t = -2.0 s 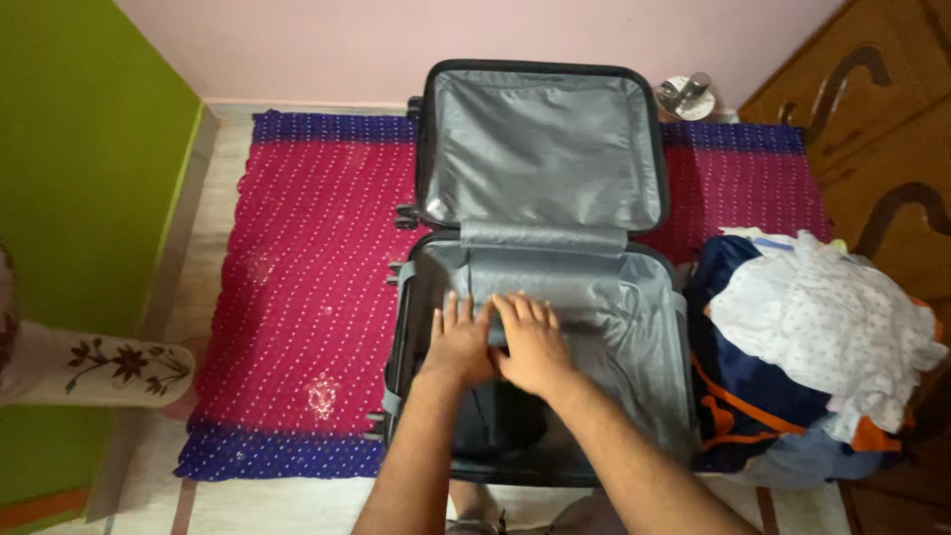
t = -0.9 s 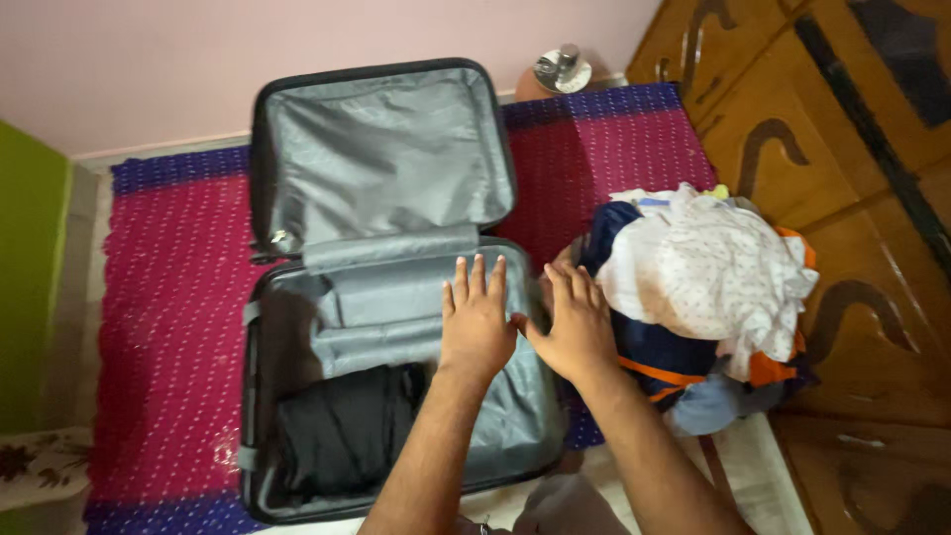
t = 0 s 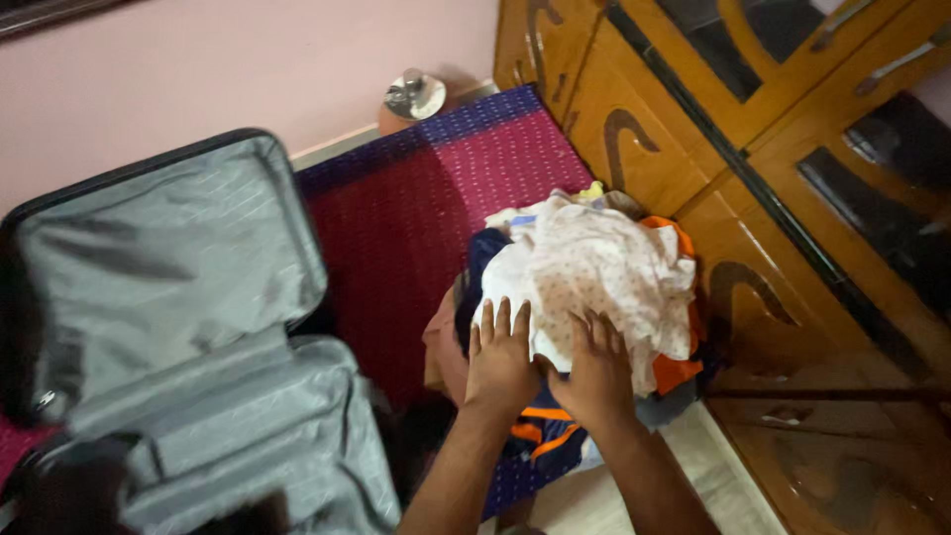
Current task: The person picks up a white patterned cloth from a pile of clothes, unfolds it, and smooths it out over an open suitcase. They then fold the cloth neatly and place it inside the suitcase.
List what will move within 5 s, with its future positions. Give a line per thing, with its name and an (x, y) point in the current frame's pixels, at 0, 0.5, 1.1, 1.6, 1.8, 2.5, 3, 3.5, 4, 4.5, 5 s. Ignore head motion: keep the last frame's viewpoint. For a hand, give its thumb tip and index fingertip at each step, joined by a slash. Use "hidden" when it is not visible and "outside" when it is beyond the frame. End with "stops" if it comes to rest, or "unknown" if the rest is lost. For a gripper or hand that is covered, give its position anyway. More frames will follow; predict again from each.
white patterned shirt: (587, 282) (573, 275) (588, 280) (596, 282) (565, 291) (392, 307) (244, 352) (110, 389) (48, 478) (168, 493) (243, 473)
left hand: (541, 361)/(522, 300) (551, 342)/(521, 304) (541, 324)/(537, 311) (536, 289)/(548, 266) (492, 285)/(506, 256) (214, 344)/(217, 330) (63, 456)/(62, 444) outside/(19, 478) outside/(49, 480) outside/(50, 510) (127, 492)/(89, 468)
right hand: (540, 360)/(573, 312) (551, 339)/(578, 300) (546, 325)/(574, 297) (619, 310)/(646, 325) (606, 295)/(579, 297) (433, 267)/(420, 248) (269, 310)/(281, 232) outside outside (135, 513)/(144, 448) (274, 475)/(246, 434)

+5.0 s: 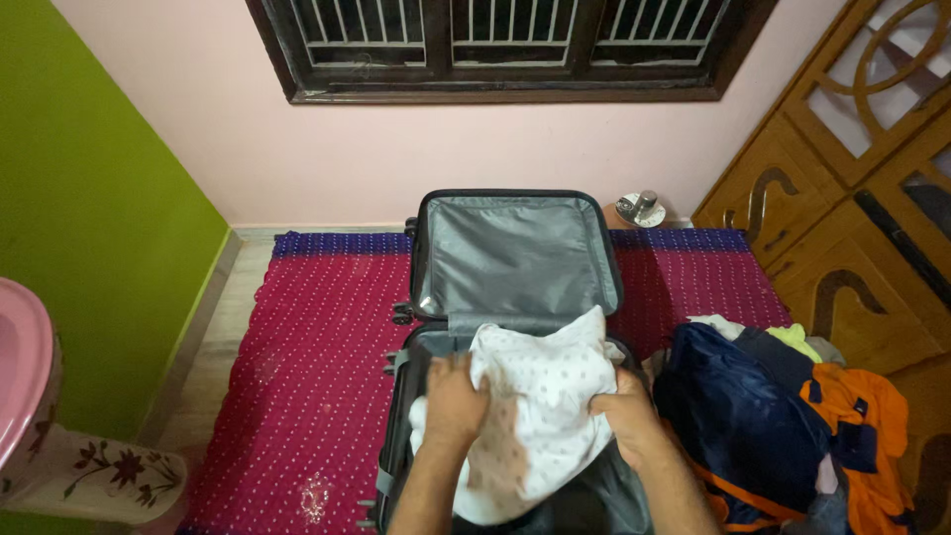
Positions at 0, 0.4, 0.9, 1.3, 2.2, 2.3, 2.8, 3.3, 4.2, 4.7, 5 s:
white patterned shirt: (532, 409) (538, 426) (538, 430) (544, 429) (533, 418) (529, 420) (545, 426) (553, 390) (535, 395) (528, 404) (523, 405)
left hand: (486, 376)/(465, 351) (505, 372)/(504, 371) (549, 387)/(544, 349) (543, 366)/(517, 340) (510, 332)/(513, 320) (519, 321)/(519, 316) (509, 347)/(502, 332) (479, 281)/(475, 282) (455, 323)/(453, 317) (471, 341)/(468, 313) (468, 357)/(468, 329)
right hand: (591, 409)/(577, 373) (584, 405)/(572, 398) (571, 340)/(569, 320) (557, 338)/(554, 325) (555, 344)/(553, 313) (559, 331)/(552, 292) (591, 299)/(585, 287) (646, 270)/(645, 253) (622, 357)/(620, 338) (574, 421)/(606, 363) (561, 413)/(551, 422)

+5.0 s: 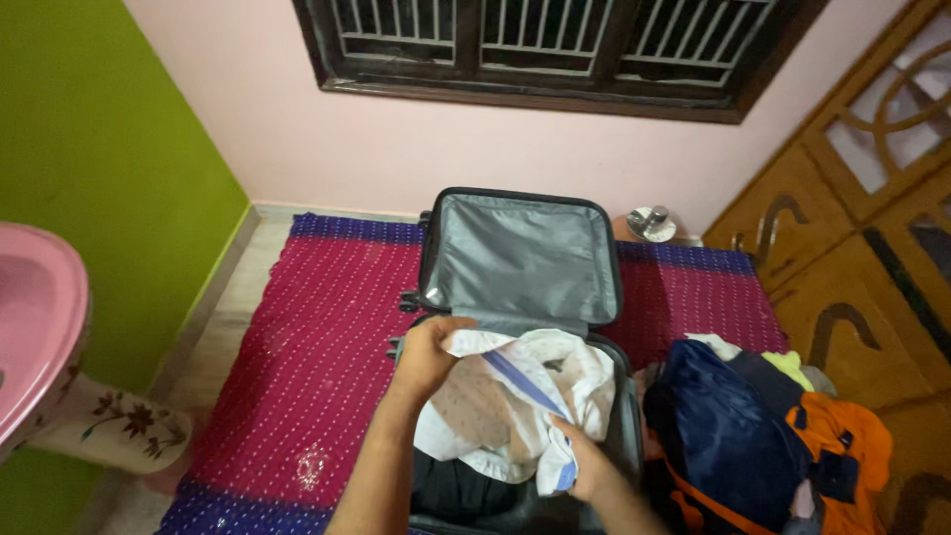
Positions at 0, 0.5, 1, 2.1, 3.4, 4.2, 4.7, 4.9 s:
white patterned shirt: (516, 401) (538, 344) (526, 358) (528, 384) (531, 386) (534, 389) stops
left hand: (469, 349)/(472, 323) (441, 322)/(437, 309) (425, 274)/(425, 262) (475, 327)/(491, 328) (520, 355)/(516, 342) (534, 350)/(507, 324) (541, 370)/(532, 344) (543, 370)/(532, 355)
right hand: (552, 414)/(541, 421) (600, 325)/(624, 303) (615, 320)/(644, 301) (582, 337)/(574, 324) (520, 355)/(521, 352) (549, 358)/(542, 350) (556, 368)/(547, 362) (557, 366)/(550, 364)

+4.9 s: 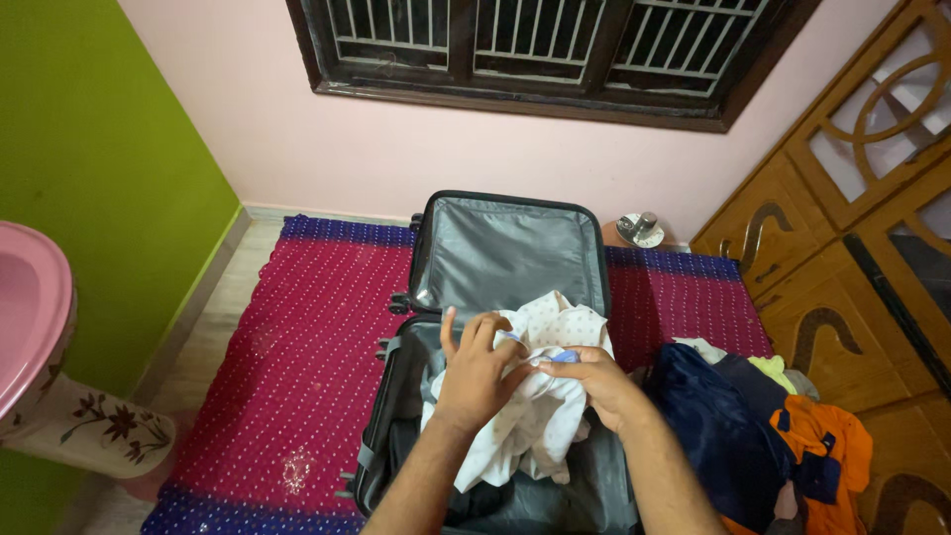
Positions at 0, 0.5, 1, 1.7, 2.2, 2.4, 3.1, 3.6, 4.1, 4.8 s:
left hand: (531, 371)/(520, 357) (529, 364)/(500, 360) (533, 363)/(510, 371) (505, 354)/(479, 351) (530, 342)/(527, 342) (534, 348)/(529, 346) (526, 362)/(525, 352) (511, 355)/(511, 341) (530, 356)/(531, 350) (526, 358)/(507, 327)
right hand: (544, 368)/(537, 366) (548, 367)/(538, 368) (539, 359)/(532, 355) (579, 333)/(575, 323) (540, 349)/(549, 320) (543, 349)/(554, 319) (540, 350)/(550, 317) (533, 349)/(541, 320) (534, 355)/(555, 338) (540, 349)/(564, 335)

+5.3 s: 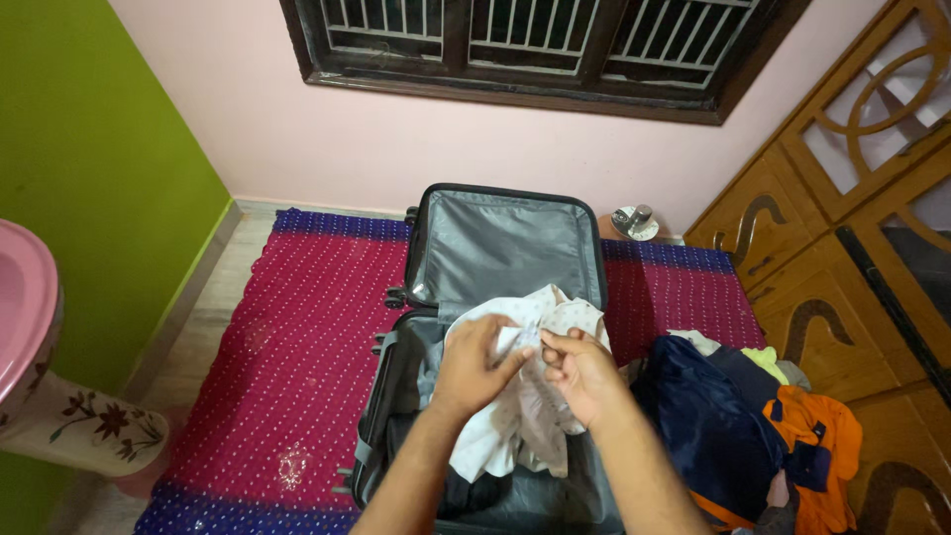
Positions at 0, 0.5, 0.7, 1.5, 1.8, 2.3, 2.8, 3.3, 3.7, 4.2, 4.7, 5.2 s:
white patterned shirt: (523, 386) (515, 388) (517, 384) (523, 376) (527, 373) (521, 380) (518, 369) (542, 333) (552, 341) (555, 371) (576, 351) (561, 355)
left hand: (523, 352)/(508, 336) (504, 314)/(498, 336) (487, 305)/(488, 333) (507, 335)/(506, 304) (487, 327)/(497, 285) (483, 322)/(485, 293) (489, 314)/(467, 306) (533, 384)/(526, 355) (467, 355)/(462, 347) (445, 389)/(444, 380) (442, 402)/(445, 391) (412, 387)/(413, 375)
right hand: (548, 336)/(565, 335) (515, 360)/(524, 346) (528, 346)/(525, 344) (548, 355)/(537, 350) (564, 362)/(548, 354) (528, 356)/(514, 365) (546, 345)/(531, 335) (584, 307)/(587, 269) (624, 294)/(648, 251) (642, 311)/(665, 281) (717, 276)/(778, 243) (654, 283)/(692, 242)

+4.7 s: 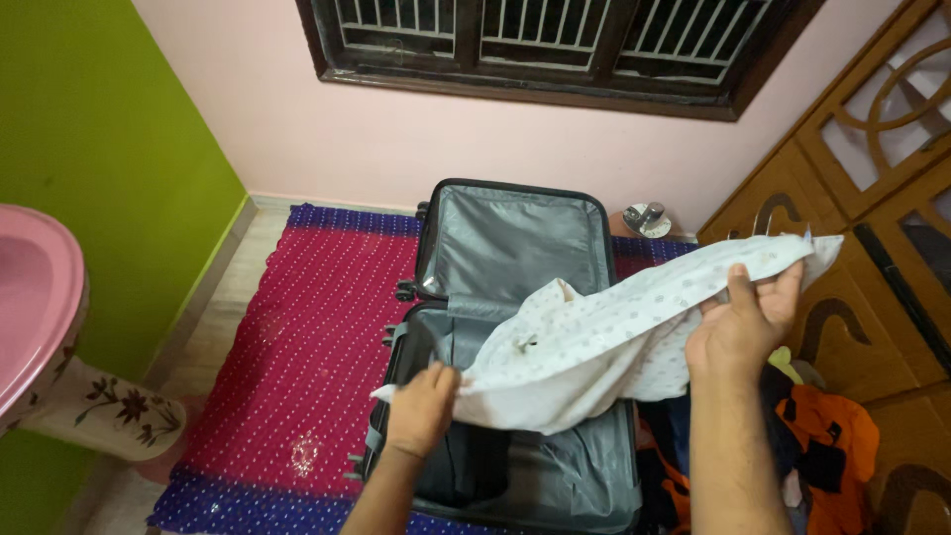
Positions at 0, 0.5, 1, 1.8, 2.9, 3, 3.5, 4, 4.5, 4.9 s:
white patterned shirt: (587, 345) (572, 349) (577, 360) (543, 388) (541, 385) (541, 386) (544, 387) (544, 389) (537, 396) (533, 397)
left hand: (454, 394)/(456, 383) (423, 379)/(425, 367) (467, 417)/(457, 382) (548, 343)/(540, 365) (518, 343)/(528, 350) (517, 343)/(526, 348) (526, 350)/(532, 357) (529, 353)/(537, 361) stops
right hand: (731, 270)/(794, 238) (666, 277)/(706, 236) (690, 281)/(738, 246) (541, 370)/(540, 315) (552, 342)/(554, 318) (556, 347)/(552, 318) (552, 349)/(550, 321) (540, 353)/(560, 312) (536, 366)/(540, 320) (538, 362)/(558, 333)

